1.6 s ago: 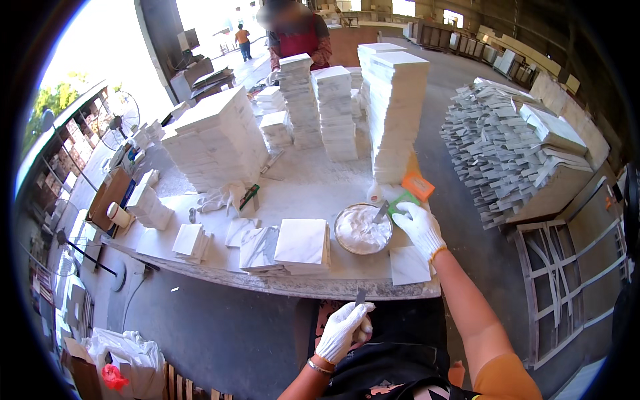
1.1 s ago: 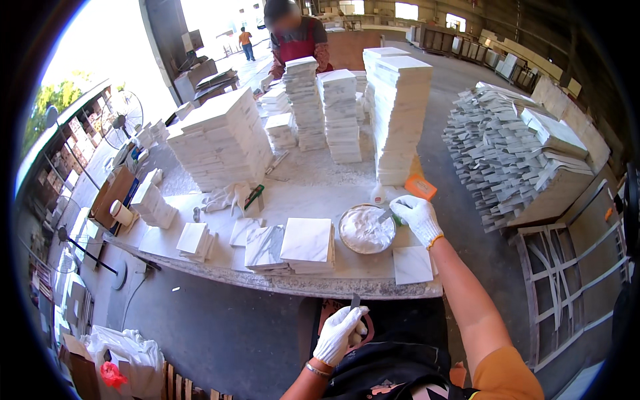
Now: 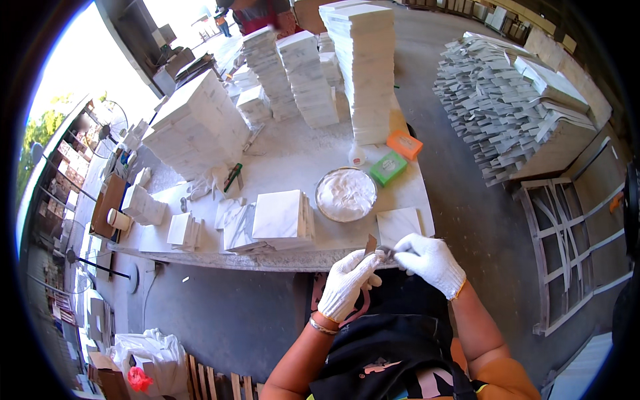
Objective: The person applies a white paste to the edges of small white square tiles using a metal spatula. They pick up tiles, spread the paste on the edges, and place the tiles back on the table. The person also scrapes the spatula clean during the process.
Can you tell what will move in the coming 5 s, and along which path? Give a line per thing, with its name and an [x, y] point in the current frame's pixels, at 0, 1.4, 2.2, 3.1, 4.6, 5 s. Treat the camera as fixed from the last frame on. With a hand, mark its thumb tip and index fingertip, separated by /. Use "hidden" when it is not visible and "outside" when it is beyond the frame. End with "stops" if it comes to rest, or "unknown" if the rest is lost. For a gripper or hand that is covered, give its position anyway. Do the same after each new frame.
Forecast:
flat metal spatula blade: [370, 245] [375, 254] [378, 256] [375, 257] [367, 263] [377, 262]
flat metal spatula blade: [387, 253] [393, 237] [384, 252] [379, 246] hidden [384, 241]
left hand: [376, 258]/[381, 258] [375, 267]/[378, 254] [375, 267]/[380, 254] [374, 267]/[381, 257] [372, 272]/[379, 268] [373, 273]/[378, 267]
right hand: [401, 255]/[400, 251] [402, 248]/[399, 231] [392, 260]/[386, 245] [394, 257]/[386, 242] [389, 263]/[379, 249] [399, 250]/[392, 237]

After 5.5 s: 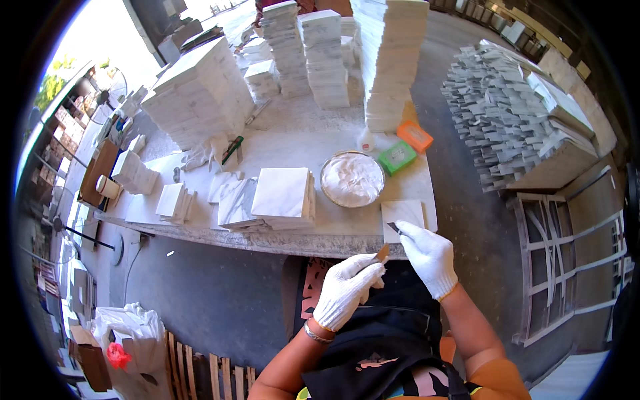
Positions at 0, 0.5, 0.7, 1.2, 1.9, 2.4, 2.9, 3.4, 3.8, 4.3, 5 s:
flat metal spatula blade: [382, 254] [377, 266] [379, 259] [370, 263] [368, 254] [386, 253] [390, 264] [361, 262] [359, 271] [361, 278] [365, 274]
flat metal spatula blade: [394, 228] [382, 248] [389, 241] [376, 258] [398, 232] [388, 246] [377, 261] [414, 269] [388, 262] hidden hidden
left hand: [377, 266]/[380, 263] [369, 262]/[384, 277] [368, 265]/[379, 275] [369, 268]/[373, 261] [367, 268]/[369, 260] [381, 265]/[387, 265] [389, 278]/[393, 280] [369, 282]/[363, 251] [361, 281]/[361, 272] [360, 284]/[364, 282] [362, 286]/[366, 282]
right hand: [405, 237]/[401, 221] [392, 255]/[386, 243] [400, 251]/[396, 234] [389, 266]/[384, 250] [404, 251]/[403, 224] [382, 274]/[381, 244] [395, 268]/[382, 257] [432, 246]/[426, 244] [394, 270]/[390, 254] [367, 286]/[364, 271] [386, 268]/[383, 252]

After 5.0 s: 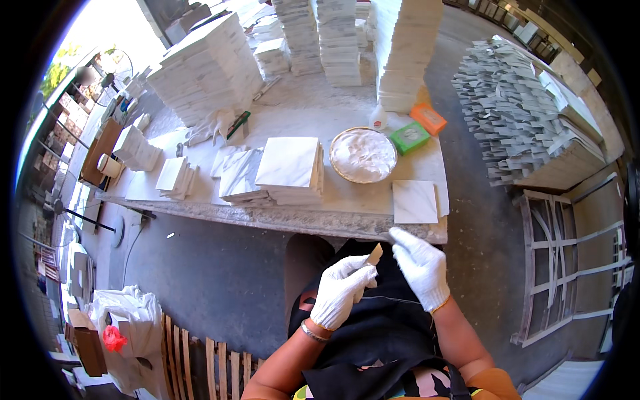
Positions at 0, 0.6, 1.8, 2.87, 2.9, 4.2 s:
flat metal spatula blade: hidden [369, 255] [389, 244] [396, 247] [395, 247] [377, 256]
right hand: [396, 251]/[394, 233] [381, 267]/[378, 250] [398, 255]/[399, 237] [401, 257]/[402, 241] [400, 258]/[401, 241] [387, 271]/[384, 254]

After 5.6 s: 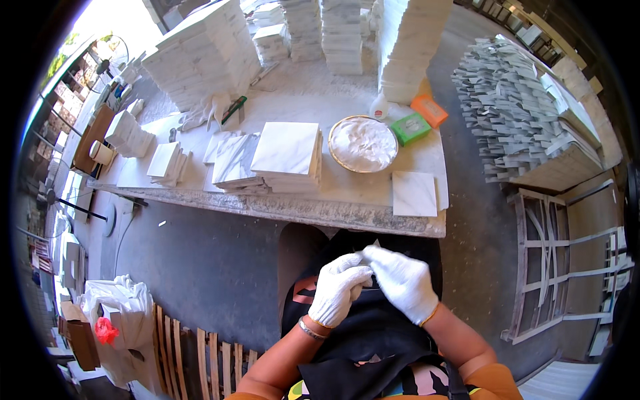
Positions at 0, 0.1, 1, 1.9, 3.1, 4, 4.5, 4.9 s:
flat metal spatula blade: [370, 252] [371, 252] [385, 258] [378, 256] [383, 263] [378, 256] [382, 255] [375, 255]
flat metal spatula blade: hidden hidden [394, 235] [384, 239] [397, 247] [391, 239] [405, 240] [381, 244]
right hand: [380, 260]/[373, 246] [380, 261]/[373, 247] [401, 243]/[397, 235] [392, 256]/[386, 238] [403, 255]/[395, 245] [398, 254]/[396, 234] [410, 254]/[410, 228] [394, 257]/[391, 238]

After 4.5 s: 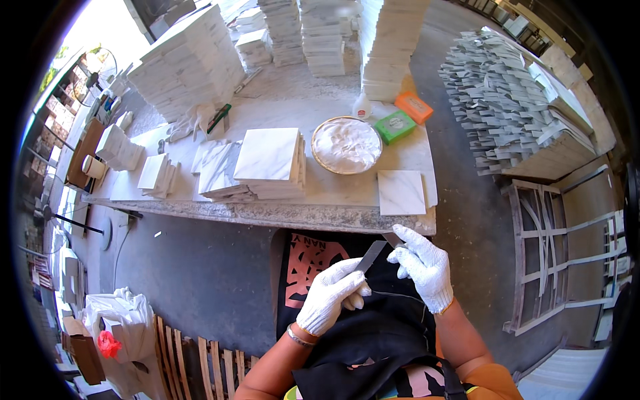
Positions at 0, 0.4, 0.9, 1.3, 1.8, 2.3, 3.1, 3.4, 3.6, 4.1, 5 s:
flat metal spatula blade: [371, 256] [364, 257] [344, 184] [330, 149] [319, 125] stops
flat metal spatula blade: [393, 240] [369, 246] [423, 216] [433, 240] [448, 246] [454, 242] [458, 238] [457, 223] [452, 216] [429, 229] [378, 179]
small white square marble tile: [401, 192] [401, 192] [401, 192] [401, 192] [401, 192] [401, 192] [401, 196] [409, 202] [413, 211] [395, 228] [332, 242]
left hand: [359, 273]/[366, 263] [356, 274]/[362, 262] [326, 202]/[328, 190] [311, 118]/[307, 118] [317, 125]/[313, 114] [387, 224]/[388, 196] [402, 221]/[401, 172] [409, 225]/[411, 175] [408, 238]/[416, 185] [382, 236]/[355, 192] [328, 246]/[333, 232]
right hand: [399, 253]/[398, 228] [383, 257]/[379, 239] [420, 229]/[421, 212] [434, 246]/[429, 239] [451, 258]/[450, 243] [452, 246]/[448, 237] [454, 249]/[450, 246] [447, 237]/[445, 239] [436, 226]/[432, 229] [409, 241]/[408, 243] [401, 189]/[396, 178]

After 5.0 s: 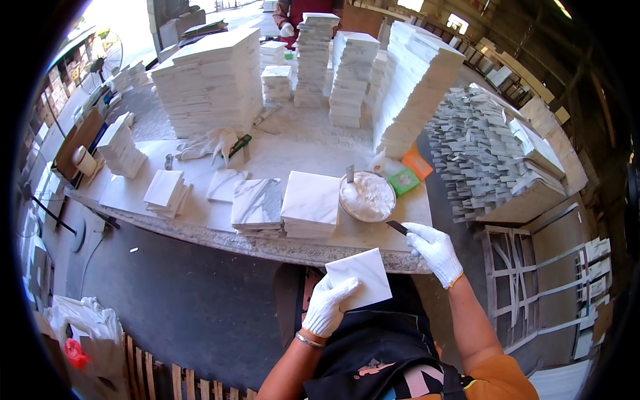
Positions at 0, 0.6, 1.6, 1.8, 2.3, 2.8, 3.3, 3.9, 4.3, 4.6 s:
flat metal spatula blade: [398, 228] [389, 215] [393, 212] stops
small white square marble tile: [359, 279] [357, 274] [364, 250] [372, 251] [395, 256] [396, 258] [386, 251] stops
small white glue bottle: [378, 162] [378, 162] [382, 163] [414, 178] [445, 229] [444, 234] [434, 222] stops
left hand: [354, 282]/[355, 270] [353, 276]/[354, 268] [359, 252]/[352, 245] [367, 253]/[362, 245] [391, 258]/[387, 249] [393, 260]/[388, 250] [382, 255]/[377, 244] stops
right hand: [411, 236]/[405, 227] [396, 216]/[394, 212] [379, 171]/[380, 161] [408, 190]/[407, 179] [442, 244]/[438, 231] [442, 247]/[438, 236] [432, 235]/[428, 225] stops

